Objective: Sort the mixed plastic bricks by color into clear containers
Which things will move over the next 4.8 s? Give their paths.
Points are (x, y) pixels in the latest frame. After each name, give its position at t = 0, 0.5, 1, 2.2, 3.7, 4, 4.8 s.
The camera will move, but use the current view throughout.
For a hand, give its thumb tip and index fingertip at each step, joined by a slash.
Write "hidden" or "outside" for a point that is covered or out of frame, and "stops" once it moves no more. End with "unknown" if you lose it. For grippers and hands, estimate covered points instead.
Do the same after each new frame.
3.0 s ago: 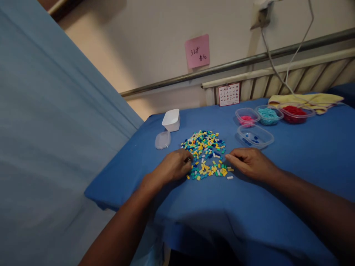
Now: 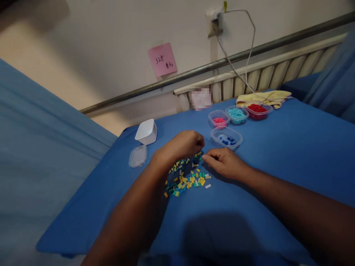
left hand: (201, 148)/(205, 150) (195, 163)/(196, 164) (215, 136)/(214, 137) (209, 135)/(210, 134) (193, 160)/(195, 156) (191, 158)/(195, 158) (201, 134)/(203, 133)

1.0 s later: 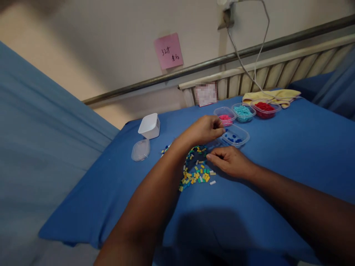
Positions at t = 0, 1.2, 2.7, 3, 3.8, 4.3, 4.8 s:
left hand: (221, 133)/(219, 133) (214, 131)/(215, 130) (196, 156)/(198, 152) (194, 154)/(198, 154) (206, 130)/(208, 129) (161, 139)/(164, 139) (163, 140)/(167, 141)
right hand: (207, 157)/(217, 166) (206, 157)/(217, 167) (207, 158)/(218, 166) (207, 158)/(219, 166) (207, 158)/(219, 167) (202, 159)/(200, 159) (197, 161)/(193, 158)

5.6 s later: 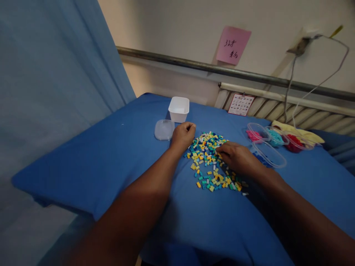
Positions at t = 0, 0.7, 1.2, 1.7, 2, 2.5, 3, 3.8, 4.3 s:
right hand: (222, 153)/(215, 153) (223, 157)/(217, 156) (226, 158)/(221, 158) (227, 155)/(222, 153) (223, 152)/(220, 157) (221, 152)/(218, 154) (222, 158)/(219, 161) (225, 152)/(221, 153) (220, 153)/(216, 155)

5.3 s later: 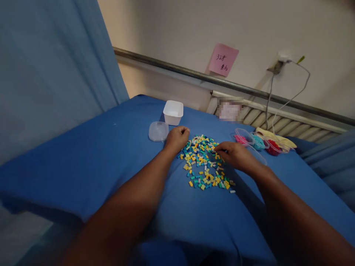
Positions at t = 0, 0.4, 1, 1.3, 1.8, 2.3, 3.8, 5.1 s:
right hand: (221, 152)/(215, 152) (218, 154)/(211, 155) (205, 153)/(199, 152) (201, 154)/(196, 155) (202, 157)/(195, 157) (254, 151)/(249, 148) (214, 156)/(208, 158) (244, 155)/(243, 156)

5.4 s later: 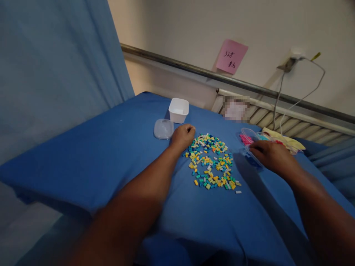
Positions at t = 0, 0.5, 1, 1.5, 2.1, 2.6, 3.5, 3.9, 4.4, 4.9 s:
left hand: (193, 129)/(195, 133) (193, 129)/(195, 133) (193, 129)/(195, 133) (194, 129)/(195, 133) (194, 129)/(195, 133) (194, 130)/(196, 134) (194, 129)/(195, 133) (194, 129)/(195, 132) (194, 129)/(195, 133) (189, 119)/(192, 126)
right hand: (249, 149)/(248, 150) (209, 148)/(202, 149) (214, 151)/(211, 150) (219, 153)/(214, 154) (212, 152)/(209, 152) (210, 153)/(204, 154) (256, 146)/(254, 144) (233, 158)/(226, 158) (245, 155)/(241, 153) (212, 152)/(207, 146)

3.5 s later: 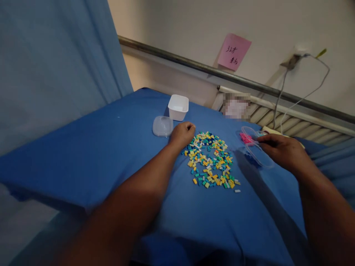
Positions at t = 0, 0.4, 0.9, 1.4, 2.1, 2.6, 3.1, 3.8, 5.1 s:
left hand: (194, 127)/(195, 131) (194, 127)/(195, 131) (194, 127)/(195, 131) (189, 117)/(192, 124) (187, 112)/(193, 124) (188, 113)/(193, 125) (189, 115)/(194, 126) (191, 117)/(195, 127) (194, 124)/(196, 129)
right hand: (256, 146)/(254, 144) (233, 158)/(225, 158) (245, 154)/(241, 152) (212, 151)/(207, 145) (201, 167)/(201, 150) (188, 176)/(184, 160) (204, 151)/(200, 152) (200, 153)/(193, 153) (222, 148)/(215, 145)

